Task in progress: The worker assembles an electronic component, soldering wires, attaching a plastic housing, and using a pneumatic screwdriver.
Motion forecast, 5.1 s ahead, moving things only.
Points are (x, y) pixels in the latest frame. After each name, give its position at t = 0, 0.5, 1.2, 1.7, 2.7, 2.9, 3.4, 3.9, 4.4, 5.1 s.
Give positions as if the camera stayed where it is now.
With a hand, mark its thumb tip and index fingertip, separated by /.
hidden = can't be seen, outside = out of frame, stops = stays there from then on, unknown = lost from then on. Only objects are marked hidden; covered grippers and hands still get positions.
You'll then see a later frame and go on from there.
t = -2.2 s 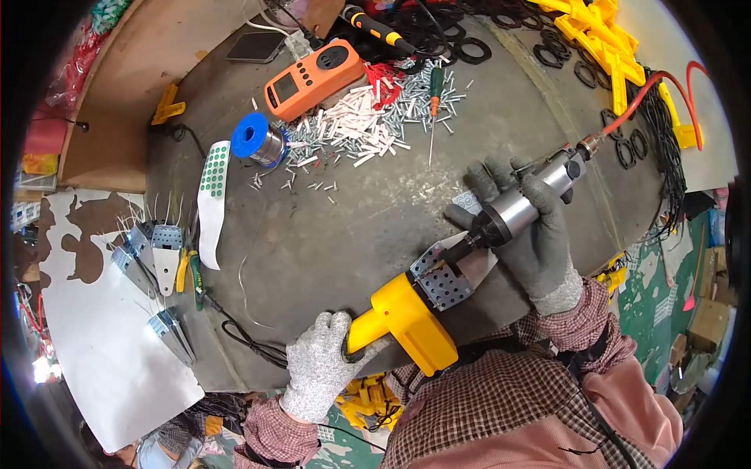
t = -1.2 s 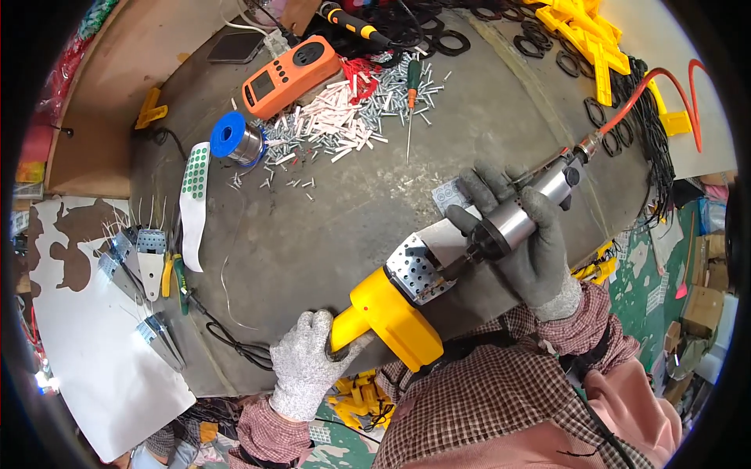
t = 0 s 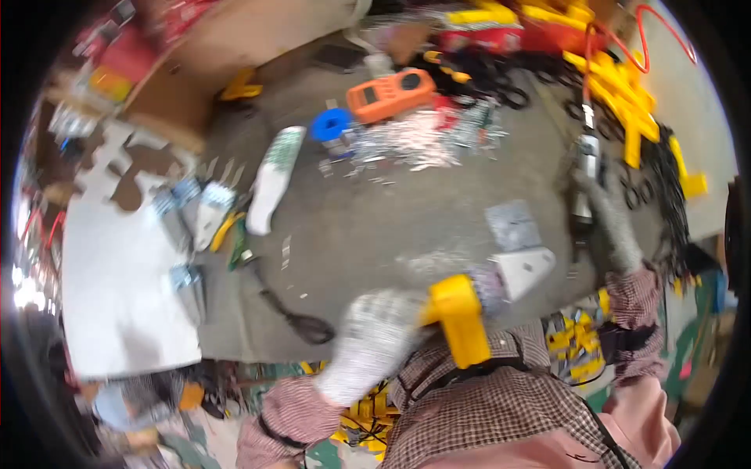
silver pneumatic screwdriver: (584, 182) (611, 177) stops
assembled yellow heating tool with cord: (458, 305) (474, 266) (353, 273) (353, 273) (353, 273) (344, 269) (350, 269) (333, 268) hidden hidden
white sheet of green stickers: (275, 178) (275, 178) (284, 158) (292, 178) (272, 186) (260, 198) stops
metal heating plate with perforated bracket: (212, 211) (212, 211) (212, 211) (212, 211) (212, 211) (212, 211) (212, 211) (212, 211) (212, 211) (277, 156)
left hand: (415, 330)/(398, 305) (409, 329)/(407, 305) (283, 187)/(253, 163) (286, 186)/(256, 154) (255, 221)/(208, 198) (380, 356)/(343, 308) (391, 352)/(342, 305) (389, 241)/(366, 202) (368, 421)/(357, 415) (241, 146)/(233, 122)
right hand: (581, 176)/(579, 164) (210, 279)/(192, 263) (411, 78)/(407, 72) (315, 165)/(304, 148) (330, 189)/(334, 178) (347, 239)/(342, 229) (420, 89)/(401, 79) (363, 74)/(366, 54) (423, 348)/(410, 334) (419, 334)/(408, 321)

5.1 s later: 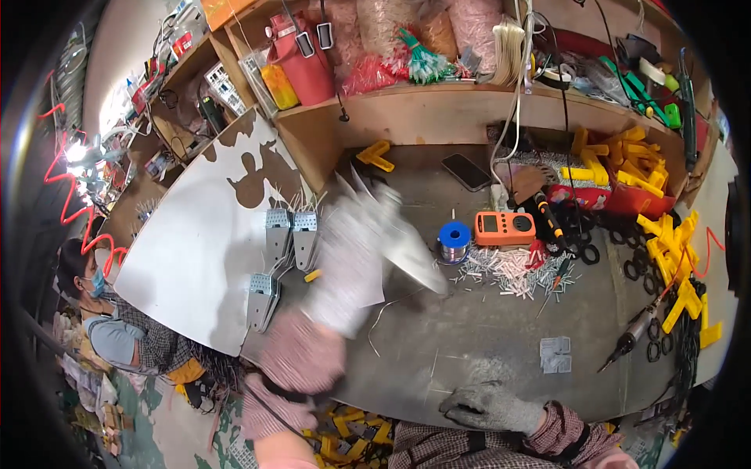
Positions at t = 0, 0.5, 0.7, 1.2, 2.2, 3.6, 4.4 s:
metal heating plate with perforated bracket: (401, 246) (504, 364) (507, 374) (512, 362) (498, 384) (500, 377) (491, 382)
black ring gasket: hidden hidden (581, 246) (444, 365) (458, 379) hidden hidden
left hand: (379, 226)/(379, 205) (490, 378)/(487, 346) (498, 396)/(497, 345) (436, 391)/(436, 345) (460, 410)/(476, 366) (434, 384)/(455, 346) (439, 436)/(476, 384)
right hand: (451, 417)/(443, 406) (585, 273)/(581, 267) (587, 262)/(585, 253) (460, 371)/(462, 351) (609, 160)/(609, 154) (517, 396)/(510, 366) (490, 376)/(490, 369)

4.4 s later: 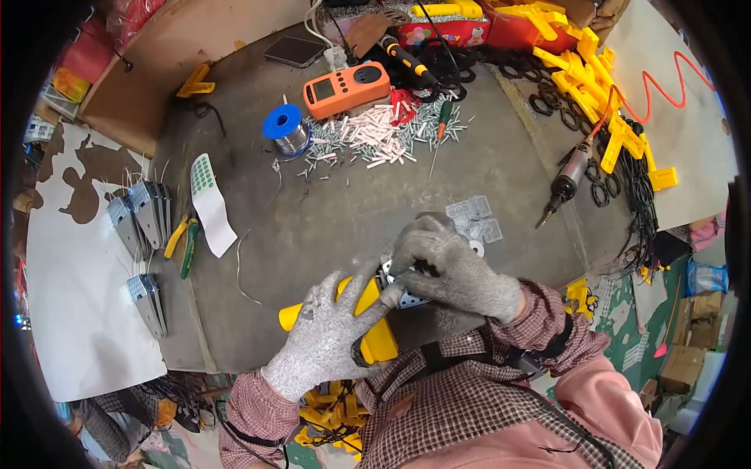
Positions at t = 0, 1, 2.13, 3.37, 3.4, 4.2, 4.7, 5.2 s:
silver pneumatic screwdriver: (569, 177) (569, 177) (569, 177) (562, 143) (565, 141) (489, 213) (502, 227) (511, 224)
metal heating plate with perforated bracket: (411, 281) (425, 269) (426, 258) (433, 256) (434, 256) (423, 267) (424, 256) (428, 259)
yellow plastic housing half: (361, 320) (372, 325) (380, 328) (389, 320) (391, 320) (386, 321) (392, 323) (398, 324)
left hand: (380, 365)/(392, 291) (396, 364)/(408, 293) (398, 363)/(389, 278) (407, 354)/(415, 288) (407, 354)/(414, 288) (400, 351)/(417, 291) (412, 357)/(397, 276) (417, 355)/(400, 275)
right hand: (403, 278)/(399, 268) (397, 275)/(382, 223) (416, 304)/(412, 295) (560, 157)/(577, 139) (561, 151)/(573, 140) (496, 186)/(489, 172) (519, 200)/(504, 185) (524, 202)/(517, 178)

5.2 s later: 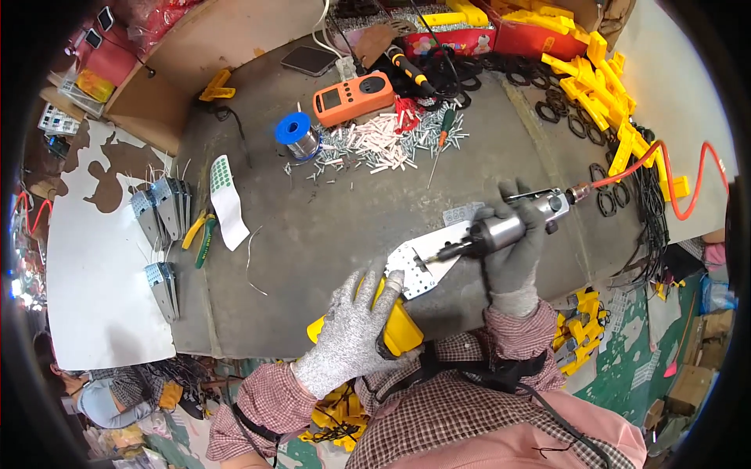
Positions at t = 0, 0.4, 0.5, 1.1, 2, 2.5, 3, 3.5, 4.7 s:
silver pneumatic screwdriver: (509, 227) (502, 228) (501, 228) (535, 158) (570, 155) stops
metal heating plate with perforated bracket: (425, 258) (425, 255) (425, 255) (408, 270) (382, 186) (350, 289) stops
black ring gasket: hidden hidden hidden hidden (394, 197) (384, 244) (376, 286) stops
yellow plastic housing half: (390, 319) (391, 319) (390, 319) (405, 335) (425, 206) (422, 259) (411, 283) stops
left hand: (410, 352)/(397, 272) (409, 353)/(397, 272) (409, 352)/(396, 274) (418, 263)/(394, 266) (375, 169)/(365, 153) (370, 164)/(377, 147) (356, 213)/(365, 203) (359, 253)/(370, 243) (368, 212)/(372, 201)
right hand: (522, 205)/(518, 181) (511, 205)/(505, 184) (509, 206)/(502, 184) (530, 131)/(528, 131) (442, 255)/(451, 211) (470, 264)/(442, 257) (662, 151)/(666, 153) (553, 133)/(559, 104) (419, 206)/(421, 194)

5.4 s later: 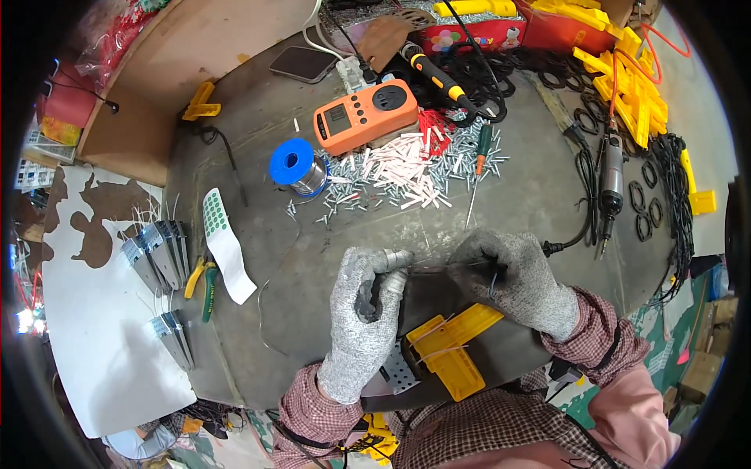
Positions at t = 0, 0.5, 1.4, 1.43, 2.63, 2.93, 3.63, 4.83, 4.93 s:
small white insulating sleeve: hidden hidden (446, 227) (444, 218) (453, 299) (456, 297) (453, 289) (447, 281) hidden
left hand: (399, 275)/(403, 263) (407, 271)/(407, 255) (430, 235)/(429, 216) (423, 227)/(421, 210) (407, 280)/(405, 261) (407, 282)/(410, 265) (420, 283)/(418, 264) (420, 271)/(420, 288) (418, 273)/(419, 282)
right hand: (458, 281)/(456, 262) (456, 280)/(457, 254) (467, 235)/(457, 215) (465, 234)/(454, 219) (457, 278)/(456, 270) (459, 275)/(457, 268) (457, 270)/(455, 265) (447, 289)/(444, 272) (449, 297)/(440, 279)

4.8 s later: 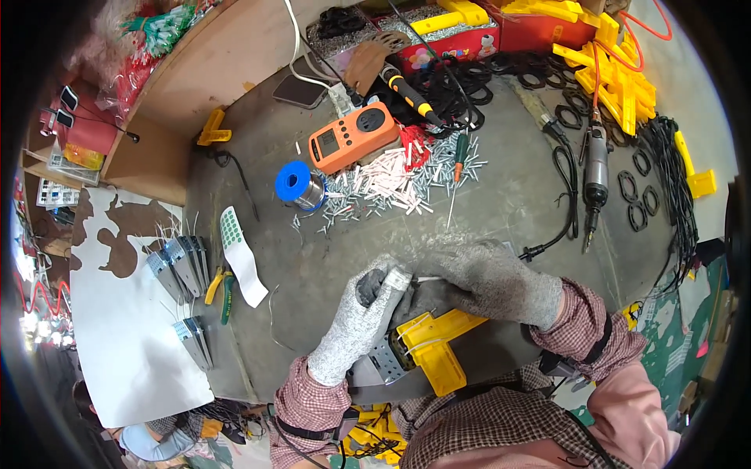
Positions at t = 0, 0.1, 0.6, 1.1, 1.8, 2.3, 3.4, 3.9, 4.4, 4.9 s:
black power cord with plug: (570, 206) (569, 206) (562, 203) (560, 201) (574, 206) (563, 213) (547, 226) (543, 230) stops
short red wire with indicator light: hidden hidden hidden (416, 159) (433, 266) (406, 301) (424, 300) (424, 304) (419, 315) (414, 326)
left hand: (404, 271)/(407, 287) (400, 272)/(404, 281) (384, 199)/(403, 172) (400, 166)/(417, 147) (420, 292)/(424, 254) (385, 302)/(381, 294) (417, 320)/(411, 306) (418, 317)/(413, 301) (421, 335)/(424, 317) (426, 333)/(407, 287)
right hand: (427, 286)/(427, 272) (426, 292)/(421, 277) (425, 291)/(411, 270) (421, 247)/(414, 270) (440, 238)/(437, 242) (437, 295)/(432, 277) (434, 285)/(429, 284) (432, 307)/(430, 295) (431, 313)/(429, 303) (433, 323)/(434, 310)

